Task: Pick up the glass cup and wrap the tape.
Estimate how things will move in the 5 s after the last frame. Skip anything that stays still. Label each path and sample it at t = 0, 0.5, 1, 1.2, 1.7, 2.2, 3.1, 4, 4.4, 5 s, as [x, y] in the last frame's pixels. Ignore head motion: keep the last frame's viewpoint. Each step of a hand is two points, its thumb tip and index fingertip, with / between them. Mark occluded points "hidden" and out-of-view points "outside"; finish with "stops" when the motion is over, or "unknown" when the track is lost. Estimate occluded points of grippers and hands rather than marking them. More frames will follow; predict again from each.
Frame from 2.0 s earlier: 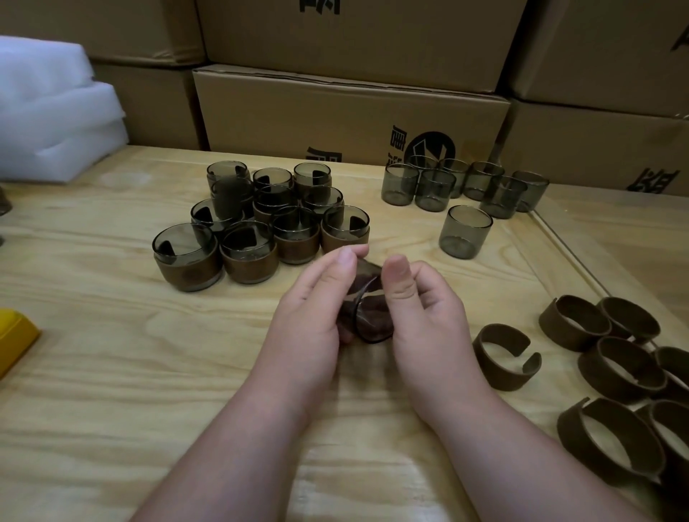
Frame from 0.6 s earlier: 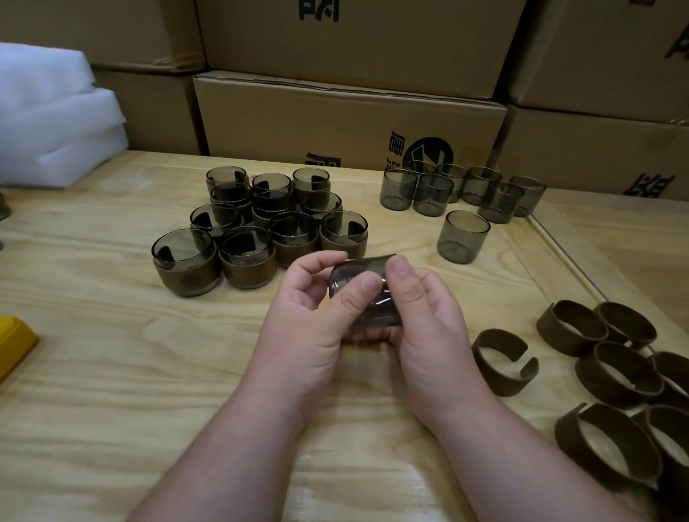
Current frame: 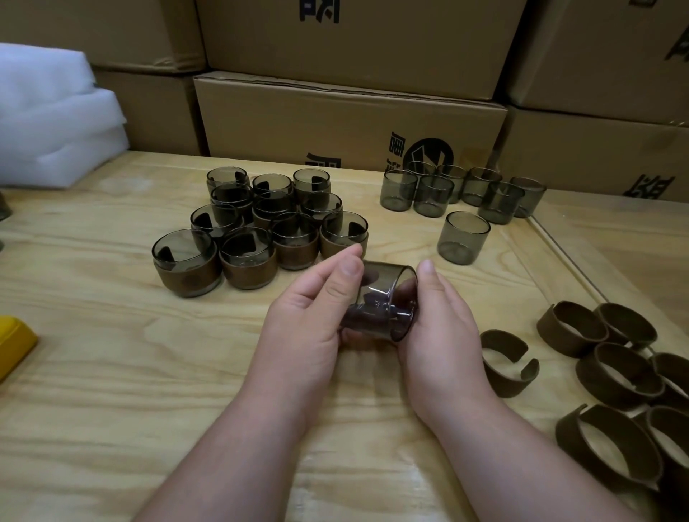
smoky glass cup: [380, 300] [371, 299] [344, 279] [327, 277] [358, 305] [333, 279] [365, 305] [339, 305] [321, 303] [345, 296]
left hand: [357, 256]/[366, 243] [366, 277]/[363, 252] [291, 245]/[331, 249] [274, 245]/[333, 254] [327, 249]/[358, 257] [283, 244]/[333, 253] [342, 269]/[359, 262] [325, 266]/[337, 266] [300, 244]/[323, 253] [293, 255]/[335, 251]
right hand: [422, 264]/[391, 296] [380, 265]/[375, 272] [335, 306]/[353, 251] [344, 292]/[346, 255] [391, 265]/[367, 290] [349, 299]/[348, 270] [400, 279]/[367, 263] [338, 302]/[330, 279] [319, 344]/[314, 269] [320, 322]/[355, 261]

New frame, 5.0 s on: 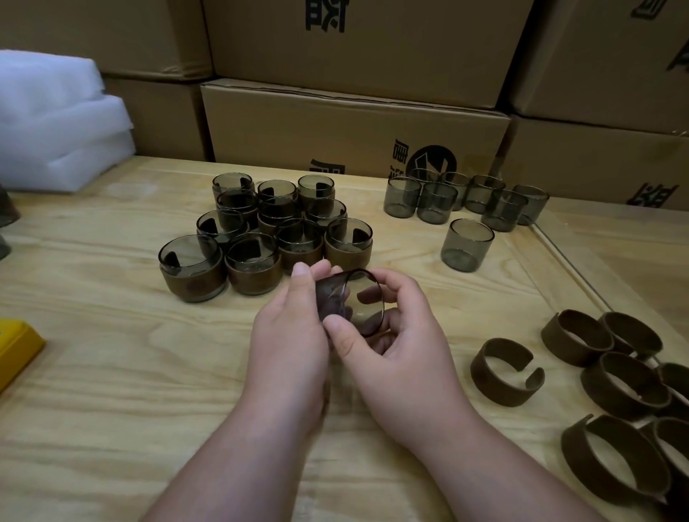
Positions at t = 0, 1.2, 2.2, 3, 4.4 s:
smoky glass cup: [350, 303] [366, 285] [350, 276] [360, 280] [382, 288]
left hand: [298, 262]/[340, 258] [353, 264]/[370, 264] [325, 260]/[352, 262] [342, 259]/[359, 265] [406, 331]/[381, 253]
right hand: [326, 329]/[360, 269] [374, 280]/[396, 272] [374, 295]/[374, 267] [348, 308]/[379, 282] [397, 281]/[388, 262]

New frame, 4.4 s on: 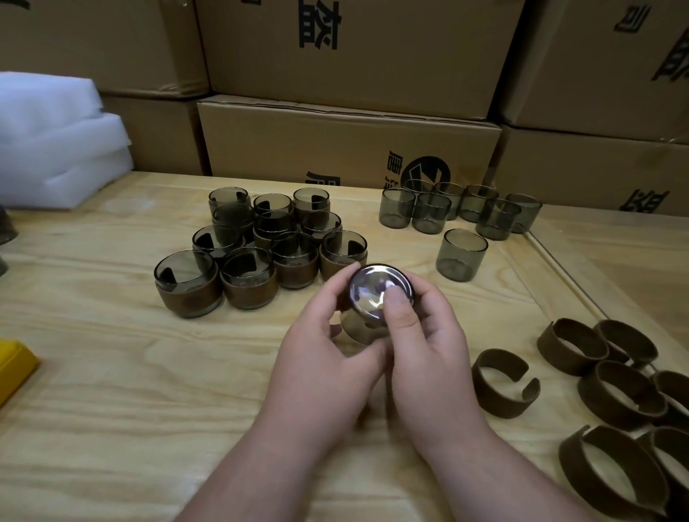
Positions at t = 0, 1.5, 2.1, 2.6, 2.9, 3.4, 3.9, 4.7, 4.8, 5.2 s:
smoky glass cup: [376, 301] [388, 316] [399, 335] [359, 296] [352, 295] [348, 295] [360, 319] [351, 315] [353, 315] [358, 319]
brown C-shaped tape band: [505, 383] [505, 383] [505, 383] [505, 383] [505, 383] [505, 383] [505, 383] [487, 341] [471, 338] [416, 328]
left hand: [401, 344]/[374, 267] [386, 351]/[391, 287] [384, 373]/[416, 299] [401, 319]/[347, 270] [364, 312]/[353, 285] [381, 311]/[336, 267] [394, 343]/[359, 280] [389, 333]/[396, 278] [380, 339]/[384, 284] [388, 335]/[355, 306]
right hand: [390, 294]/[382, 275] [341, 325]/[390, 281] [457, 279]/[417, 305] [406, 308]/[407, 258] [394, 309]/[407, 247] [381, 325]/[394, 269] [391, 323]/[407, 283] [388, 315]/[393, 295] [391, 314]/[396, 290] [390, 326]/[401, 290]

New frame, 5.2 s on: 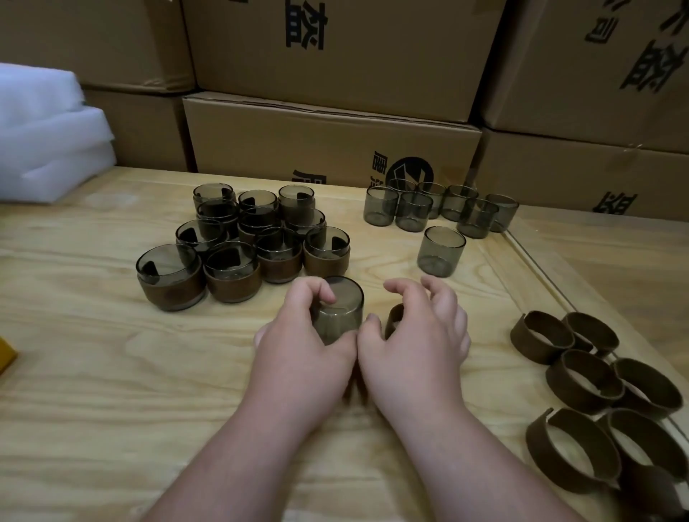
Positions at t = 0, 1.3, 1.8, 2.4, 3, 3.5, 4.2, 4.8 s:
smoky glass cup: [337, 309] [354, 328] stops
brown C-shaped tape band: [396, 321] [374, 267] [339, 279] [344, 266] [347, 276] [352, 290] [358, 286] [353, 306]
left hand: [367, 326]/[336, 298] [358, 304]/[358, 268] [306, 272]/[316, 267] [335, 285]/[327, 253] [346, 289]/[329, 261] [338, 301]/[338, 283] [360, 311]/[338, 271] [337, 319]/[345, 301]
right hand: [371, 318]/[381, 284] [393, 289]/[398, 246] [361, 295]/[368, 268] [349, 294]/[368, 261] [348, 302]/[367, 262] [354, 316]/[370, 286] [362, 313]/[378, 261] [363, 328]/[367, 296]

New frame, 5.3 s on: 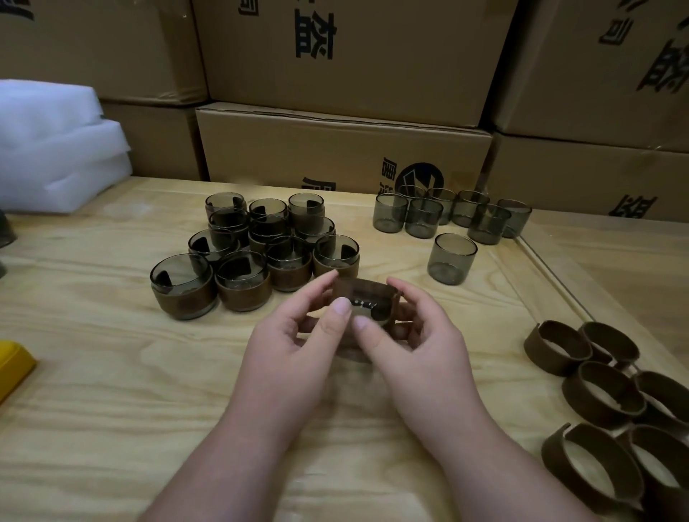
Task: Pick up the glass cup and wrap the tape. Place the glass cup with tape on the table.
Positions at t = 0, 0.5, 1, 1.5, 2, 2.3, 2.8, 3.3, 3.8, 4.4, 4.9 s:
smoky glass cup: [365, 315] [392, 308] [365, 296] [360, 298] [373, 303] [367, 318] [353, 320] [285, 292] stops
brown C-shaped tape band: [365, 298] [372, 284] [364, 290] [359, 294] [366, 300] [366, 334] [355, 334] [284, 305] stops
smoky glass cup: [451, 258] [451, 258] [451, 258] [451, 258] [451, 258] [451, 258] [451, 258] [451, 258] [451, 258] [446, 273] [414, 339]
left hand: [352, 304]/[340, 274] [385, 343]/[353, 274] [348, 311]/[339, 276] [337, 308]/[339, 281] [355, 294]/[341, 282] [341, 302]/[342, 335] [330, 299]/[334, 304] [360, 325]/[373, 321] [302, 308]/[319, 293] [333, 315]/[348, 304] [419, 386]/[401, 298]
right hand: [355, 327]/[380, 283] [429, 281]/[374, 288] [398, 293]/[366, 292] [386, 294]/[357, 290] [409, 287]/[383, 282] [395, 292]/[379, 335] [380, 301]/[367, 304] [384, 311]/[370, 301] [409, 309]/[407, 291] [427, 286]/[450, 266] [446, 330]/[431, 340]

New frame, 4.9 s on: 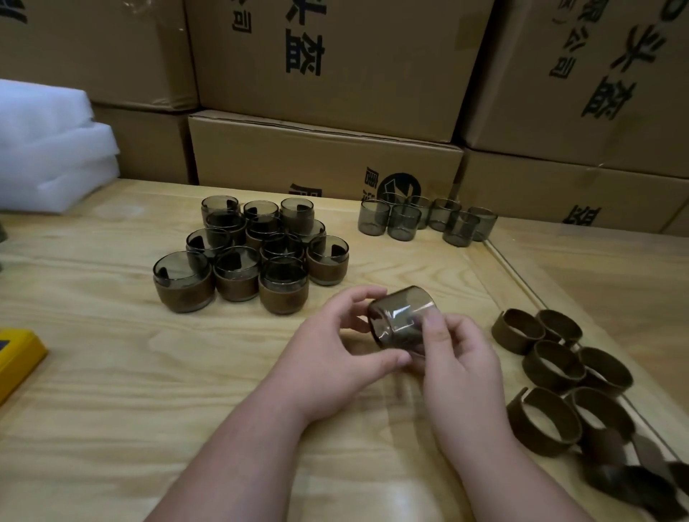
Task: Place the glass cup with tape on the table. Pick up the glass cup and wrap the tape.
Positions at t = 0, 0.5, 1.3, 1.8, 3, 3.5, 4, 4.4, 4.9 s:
smoky glass cup: [403, 317] [393, 315] [380, 304] [382, 291] [400, 325] [412, 315] [394, 315] [393, 314] [385, 308]
left hand: [406, 359]/[390, 287] [370, 302]/[390, 312] [343, 285]/[378, 297] [368, 307]/[362, 263] [369, 286]/[391, 312] [397, 325]/[393, 292] [401, 338]/[389, 275] [400, 336]/[376, 260] [403, 339]/[380, 278]
right hand: [427, 313]/[415, 323] [425, 304]/[394, 297] [409, 302]/[386, 299] [414, 300]/[400, 283] [432, 291]/[403, 293] [442, 285]/[401, 298] [410, 303]/[408, 272] [387, 315]/[381, 292] [403, 321]/[389, 285]

